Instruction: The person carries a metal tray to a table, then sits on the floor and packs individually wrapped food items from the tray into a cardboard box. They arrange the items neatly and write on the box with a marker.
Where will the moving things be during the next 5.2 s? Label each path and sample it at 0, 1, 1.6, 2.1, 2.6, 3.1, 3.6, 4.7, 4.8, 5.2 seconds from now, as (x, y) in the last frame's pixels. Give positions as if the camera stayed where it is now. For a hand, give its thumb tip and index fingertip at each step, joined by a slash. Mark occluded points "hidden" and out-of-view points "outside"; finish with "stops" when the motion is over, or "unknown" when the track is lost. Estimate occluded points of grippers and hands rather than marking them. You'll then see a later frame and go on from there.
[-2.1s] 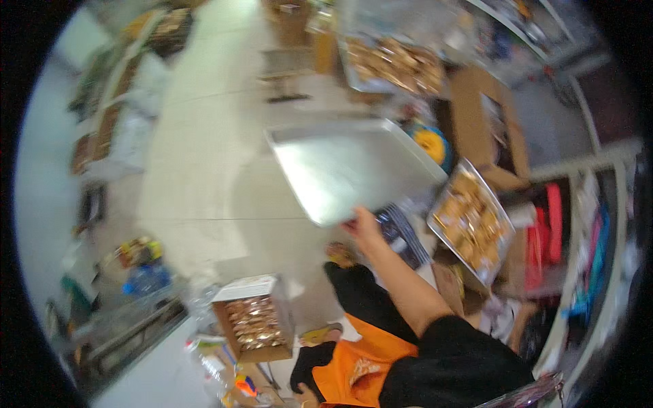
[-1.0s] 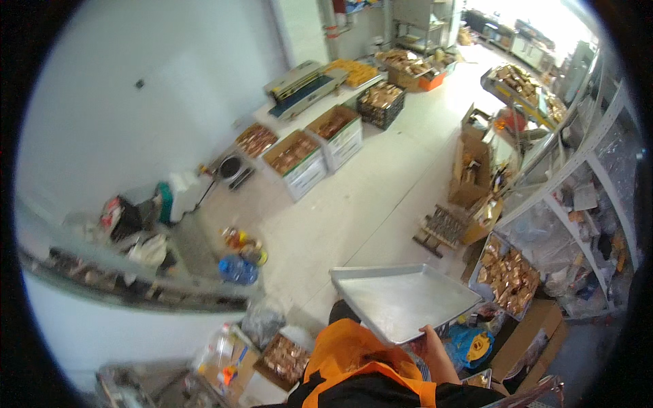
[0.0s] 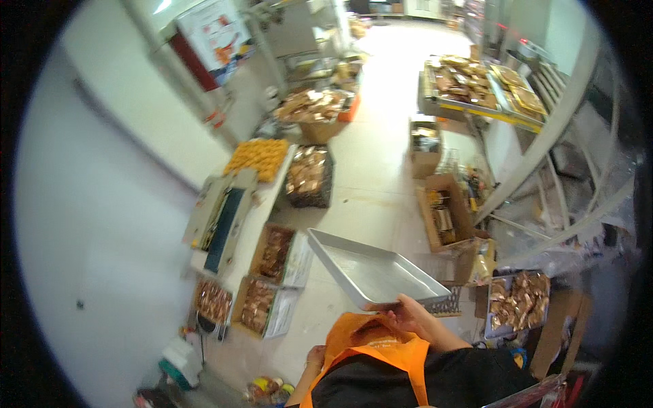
empty metal tray: (375, 271) (405, 75) (449, 94) (431, 87) (383, 57) (347, 45) (373, 34) (440, 64) (435, 61) (421, 48)
left hand: (324, 349)/(325, 350) (315, 151)/(317, 155) (346, 135)/(345, 139) (378, 134)/(375, 139) (352, 133)/(352, 138) (321, 124)/(323, 126) (321, 122)/(323, 126) (349, 79)/(348, 82) (350, 78)/(349, 81) (355, 84)/(355, 87)
right hand: (388, 303)/(373, 308) (398, 165)/(397, 167) (430, 170)/(425, 169) (424, 167)/(421, 165) (402, 122)/(398, 123) (380, 77)/(374, 76) (396, 47)/(392, 50) (448, 84)/(450, 92) (439, 84)/(444, 93) (388, 76)/(389, 80)

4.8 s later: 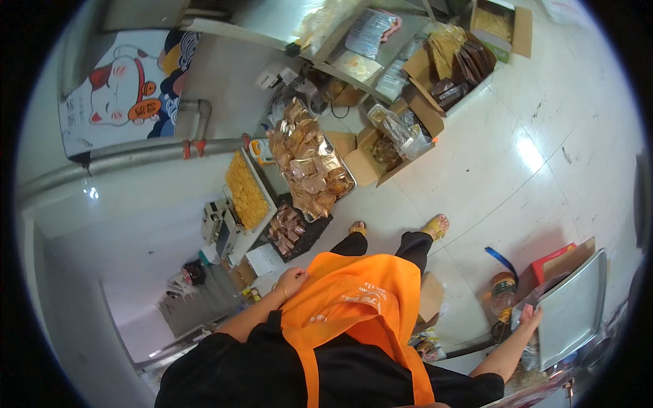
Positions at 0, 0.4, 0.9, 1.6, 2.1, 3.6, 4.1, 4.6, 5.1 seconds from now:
empty metal tray: (571, 309) (563, 320) hidden hidden hidden hidden hidden hidden hidden
metal tray heaped with wrapped pastries: (309, 161) (309, 161) (309, 161) (310, 158) (310, 160) (315, 181) (335, 191) (328, 192) (337, 195)
left hand: (308, 270)/(306, 271) (321, 272)/(321, 271) (329, 259)/(334, 259) (342, 209)/(348, 209) (352, 207)/(352, 208) (333, 251)/(337, 249) (319, 255)/(322, 254) (314, 253)/(319, 253) (317, 260)/(320, 261)
right hand: (540, 300)/(532, 304) (478, 236)/(477, 234) (432, 166)/(438, 166) (292, 101)/(292, 98) (284, 112)/(289, 113) (289, 131)/(293, 128) (378, 135)/(374, 131) (389, 139)/(385, 138) (365, 136)/(360, 131)

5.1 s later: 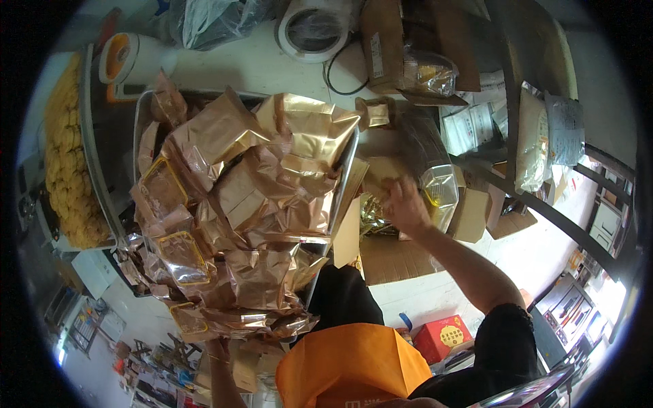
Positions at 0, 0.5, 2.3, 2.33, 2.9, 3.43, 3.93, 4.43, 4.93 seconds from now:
metal tray heaped with wrapped pastries: (240, 209) (250, 203) (236, 223) (235, 224) (250, 206) (219, 201) (235, 208) (252, 197) (224, 250)
square pastry in gold wrapper: hidden hidden hidden hidden hidden (381, 205) (390, 206) (295, 12) (260, 38)
left hand: (208, 326)/(213, 329) (215, 335)/(215, 329) (226, 312)/(226, 307) (225, 312)/(225, 306) (215, 312)/(221, 310) (195, 311)/(205, 308) (202, 315)/(213, 313) (215, 313)/(222, 307) (223, 309)/(220, 304)
right hand: (389, 200)/(386, 184) (375, 138)/(372, 110) (312, 33)/(322, 55) (314, 36)/(327, 55) (364, 233)/(364, 220) (370, 235)/(377, 229) (383, 214)/(407, 204) outside/(271, 14) (269, 8)/(263, 33)

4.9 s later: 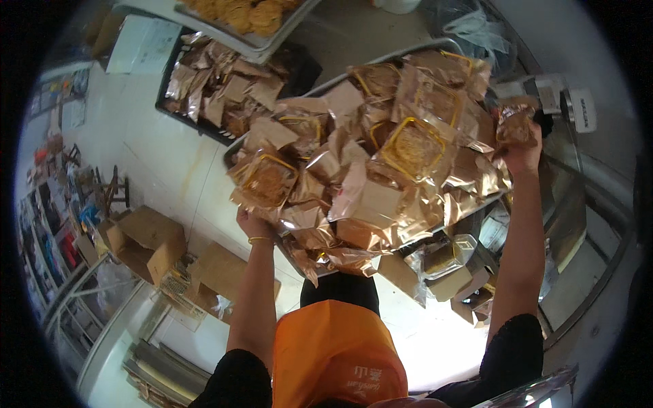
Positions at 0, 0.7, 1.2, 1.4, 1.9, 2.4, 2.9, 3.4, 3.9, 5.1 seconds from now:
metal tray heaped with wrapped pastries: (367, 168) (362, 176) (289, 121) (222, 73) (127, 52) (94, 52) (101, 27) (112, 15) (110, 12) (153, 38)
square pastry in gold wrapper: (513, 122) (506, 134) (463, 56) outside outside outside outside outside (98, 30) (132, 80)
left hand: (256, 200)/(257, 194) (224, 213)/(228, 214) (166, 163)/(175, 171) (122, 141)/(131, 149) (75, 137)/(81, 143) (55, 107)/(60, 113) (67, 57)/(69, 61) (96, 9)/(97, 15) outside outside
right hand: (530, 124)/(510, 116) (520, 131)/(504, 127) (465, 38)/(444, 41) outside outside outside outside outside (98, 36)/(107, 31) (132, 88)/(137, 84)

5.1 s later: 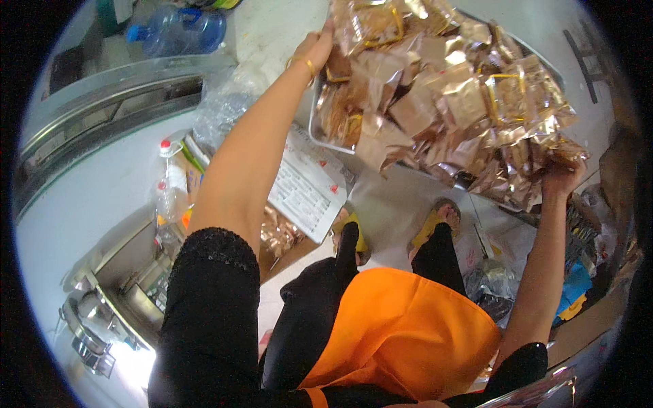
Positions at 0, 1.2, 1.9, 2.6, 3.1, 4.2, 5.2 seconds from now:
metal tray heaped with wrapped pastries: (441, 97) (433, 82) stops
open cardboard box of wrapped pastries: (291, 209) (291, 209) (291, 209) (291, 209) (291, 209) (258, 218) (258, 218)
square pastry in gold wrapper: (564, 153) (501, 98) hidden hidden hidden hidden hidden
small stack of gold-wrapped square pastries: hidden hidden (487, 80) (412, 289) (253, 387) (270, 332) (356, 259)
left hand: (332, 24)/(323, 38) (339, 305)/(338, 310) (348, 299)/(347, 297) (307, 304)/(312, 302) (264, 389)/(271, 375) (290, 254)/(287, 244) (258, 173)/(260, 166)
right hand: (577, 157)/(567, 144) (449, 126)/(478, 83) (467, 102)/(488, 71) (439, 348)/(410, 250) (276, 401)/(226, 351) (247, 348)/(246, 296) (328, 281)/(361, 155)

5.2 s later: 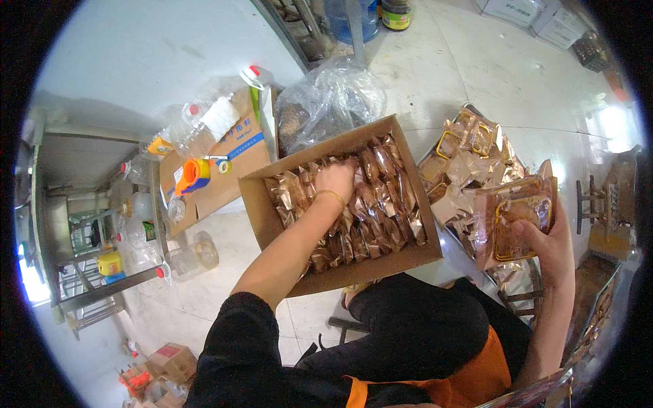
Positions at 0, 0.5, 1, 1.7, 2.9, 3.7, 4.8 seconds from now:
small stack of gold-wrapped square pastries: (518, 222) (514, 205) (512, 208) (509, 215) (377, 146) (376, 147) (378, 152)
left hand: (344, 175)/(345, 172) (336, 178)/(337, 172) (317, 163)/(316, 161) (348, 165)/(353, 155) (377, 153)/(365, 147) (389, 149)/(353, 144) (336, 162)/(333, 161)
right hand: (515, 226)/(535, 176) (509, 207)/(528, 157) (508, 209)/(529, 158) (504, 220)/(528, 161) (378, 172)/(390, 158) (490, 202)/(496, 187) (423, 154)/(431, 155)

